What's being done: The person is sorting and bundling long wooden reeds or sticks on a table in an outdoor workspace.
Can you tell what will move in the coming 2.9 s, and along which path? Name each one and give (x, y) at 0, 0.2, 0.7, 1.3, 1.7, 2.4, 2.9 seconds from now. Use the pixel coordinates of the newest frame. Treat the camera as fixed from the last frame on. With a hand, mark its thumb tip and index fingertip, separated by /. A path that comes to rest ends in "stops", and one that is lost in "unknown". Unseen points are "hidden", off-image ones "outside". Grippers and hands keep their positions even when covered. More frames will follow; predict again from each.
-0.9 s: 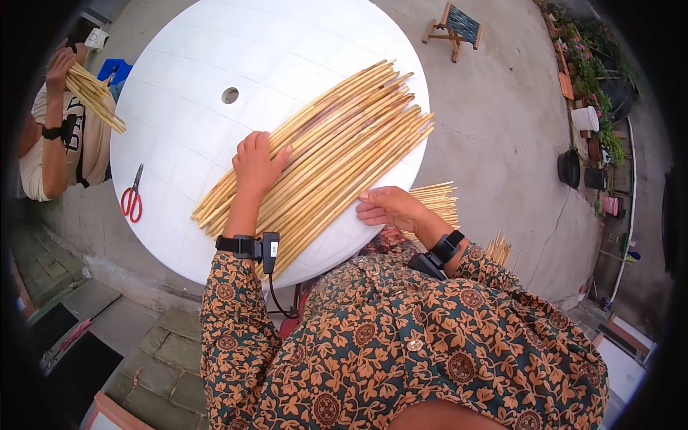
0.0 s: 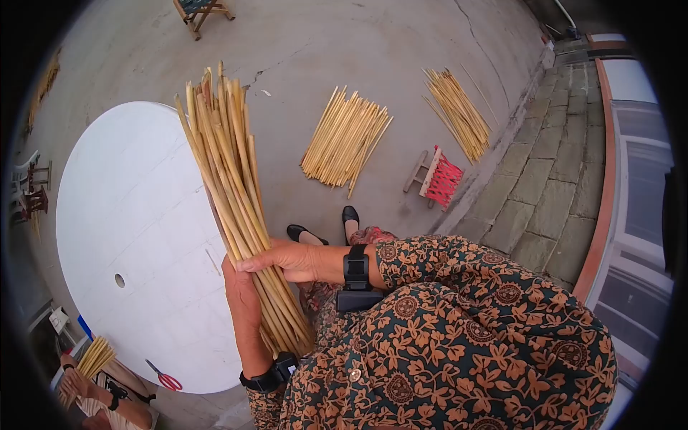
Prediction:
bundle of long reeds: (242, 215) (301, 172) (338, 153) (429, 85) (489, 97) (458, 103) (461, 111)
left hand: (237, 262)/(242, 247) (292, 201)/(283, 187) (343, 181)/(324, 156) (424, 111)/(410, 79) (485, 118)/(477, 96) (450, 113)/(448, 101) (447, 123)/(447, 113)
right hand: (245, 264)/(230, 248) (299, 200)/(280, 190) (331, 158)/(321, 158) (426, 91)/(414, 82) (485, 109)/(479, 101) (447, 111)/(447, 102) (449, 122)/(448, 115)

